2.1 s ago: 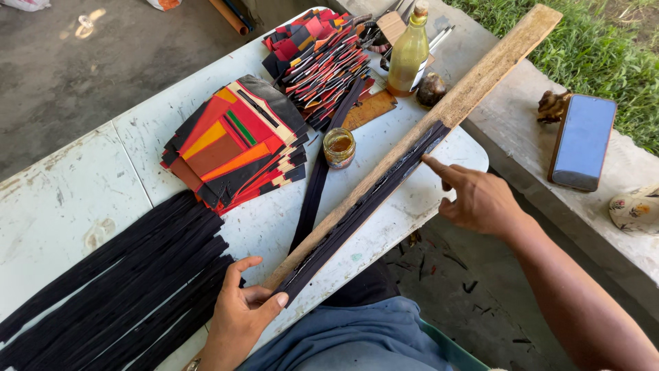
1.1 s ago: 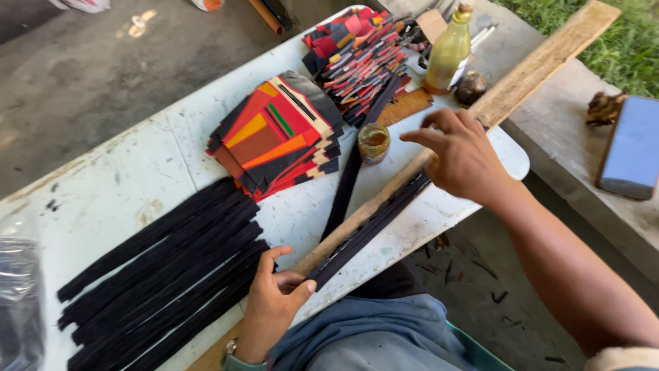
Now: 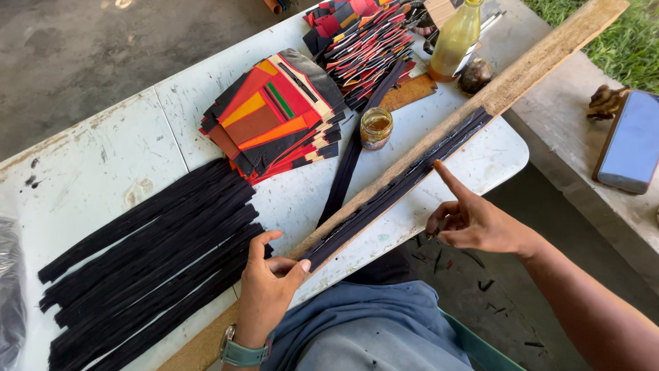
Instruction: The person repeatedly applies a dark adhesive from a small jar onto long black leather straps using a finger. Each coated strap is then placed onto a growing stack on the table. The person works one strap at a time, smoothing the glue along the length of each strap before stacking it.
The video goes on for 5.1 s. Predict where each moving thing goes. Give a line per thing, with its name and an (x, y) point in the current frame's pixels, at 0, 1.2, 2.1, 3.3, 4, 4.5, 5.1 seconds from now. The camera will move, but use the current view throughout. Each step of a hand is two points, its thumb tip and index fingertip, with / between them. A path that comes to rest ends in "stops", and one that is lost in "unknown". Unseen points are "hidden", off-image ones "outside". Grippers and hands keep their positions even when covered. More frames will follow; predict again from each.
right hand: (442, 242)/(432, 166) (397, 248)/(373, 218) (420, 212)/(398, 143) (373, 258)/(351, 235) (390, 184)/(381, 135) (372, 293)/(351, 239) (367, 285)/(337, 251)

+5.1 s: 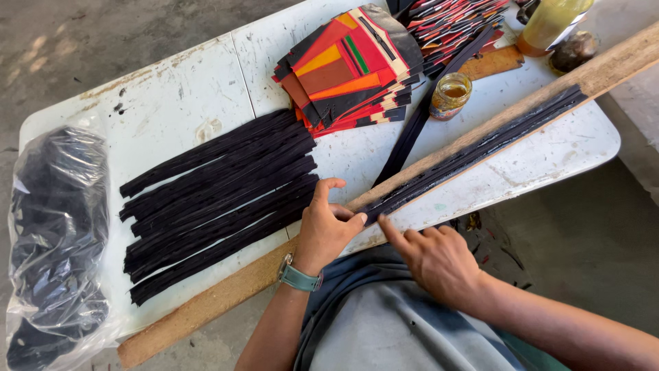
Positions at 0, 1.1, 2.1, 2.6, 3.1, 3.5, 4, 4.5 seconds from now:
long black strap: (473, 155) (474, 154) (470, 155) (449, 171) (299, 136) (213, 176) (220, 185) hidden
long black strap: (421, 113) (421, 113) (421, 113) (421, 113) (421, 113) (421, 113) (421, 113) (378, 132)
left hand: (363, 216)/(341, 183) (362, 216)/(341, 183) (362, 220)/(342, 187) (364, 221)/(347, 191) (120, 198)/(73, 168) (94, 224)/(48, 200) (97, 223)/(85, 198) (201, 202)/(185, 190)
right hand: (414, 253)/(390, 215) (418, 254)/(395, 203) (592, 96)/(602, 29) unknown

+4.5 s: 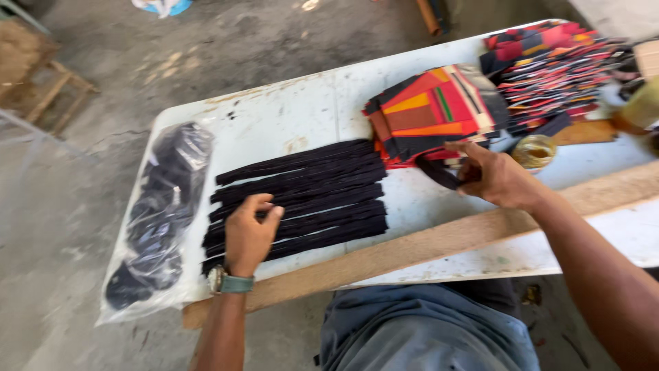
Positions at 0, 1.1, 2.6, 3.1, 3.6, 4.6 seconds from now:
long black strap: (453, 179) (555, 197) (519, 225) (520, 229) (518, 231) (533, 230)
left hand: (283, 206)/(273, 193) (442, 232)/(440, 218) (403, 258)/(393, 234) (402, 262)/(394, 238) (399, 262)/(390, 238) (413, 267)/(401, 241)
right hand: (458, 193)/(445, 145) outside (586, 179)/(544, 167) (657, 281)/outside (634, 267)/outside (579, 284)/(584, 221)

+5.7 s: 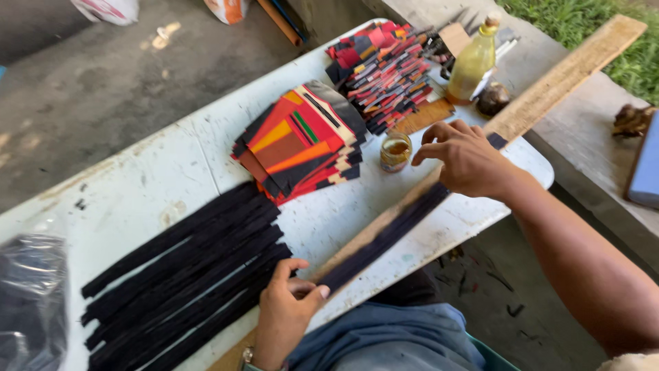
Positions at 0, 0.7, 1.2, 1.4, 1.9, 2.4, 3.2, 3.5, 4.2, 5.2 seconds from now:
long black strap: (410, 216) (413, 214) (414, 211) (415, 210) (415, 210) (415, 209) (405, 219) (415, 208) (415, 209) (436, 196)
left hand: (325, 289)/(306, 265) (322, 289)/(302, 267) (323, 288)/(304, 264) (325, 288)/(306, 263) (327, 288)/(309, 262) (325, 287)/(308, 261) (326, 287)/(306, 262) (325, 287)/(306, 262) (325, 286)/(306, 261) (346, 256)/(327, 232)
right hand: (452, 173)/(413, 161) (440, 281)/(427, 211) (421, 295)/(406, 227) (416, 299)/(394, 238) (406, 298)/(384, 246) (404, 281)/(381, 244) (419, 261)/(397, 182) (398, 319)/(381, 240) (379, 322)/(349, 276) (346, 256)/(289, 187)

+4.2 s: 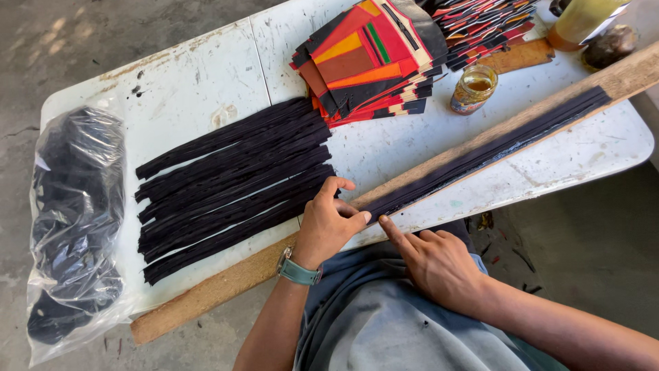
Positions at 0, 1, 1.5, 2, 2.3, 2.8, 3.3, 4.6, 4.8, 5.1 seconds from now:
long black strap: (484, 155) (551, 124) outside (489, 149) (483, 155) (464, 169) (472, 164) (480, 164) stops
left hand: (367, 215)/(352, 188) (415, 178)/(409, 144) (567, 90)/outside (391, 200)/(389, 150) (381, 208)/(369, 159) (355, 220)/(342, 182) (366, 205)/(357, 179) (368, 211)/(352, 180) (371, 211)/(354, 179) (375, 212)/(355, 179)
right hand: (410, 261)/(390, 212) (422, 174)/(385, 80) outside (621, 88)/outside (609, 94)/outside (491, 103)/(465, 95) (576, 111)/(546, 82) (586, 184)/(566, 132) (594, 167)/(584, 119) (571, 184)/(555, 135)

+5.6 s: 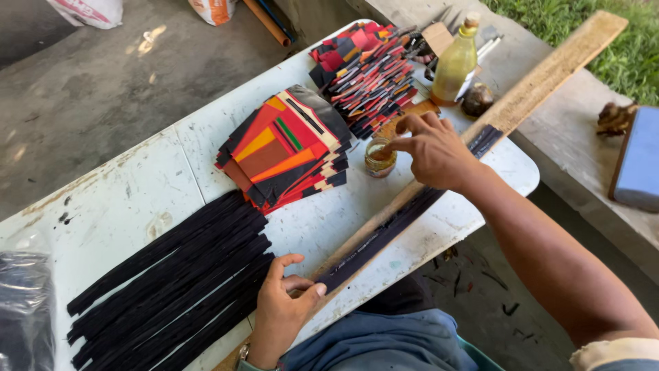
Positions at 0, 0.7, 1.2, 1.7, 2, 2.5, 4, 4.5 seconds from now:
right hand: (421, 158)/(386, 151) (479, 195)/(452, 150) (488, 229)/(466, 172) (469, 246)/(440, 189) (455, 258)/(432, 199) (436, 259)/(417, 213) (429, 288)/(417, 208) (400, 311)/(385, 238)

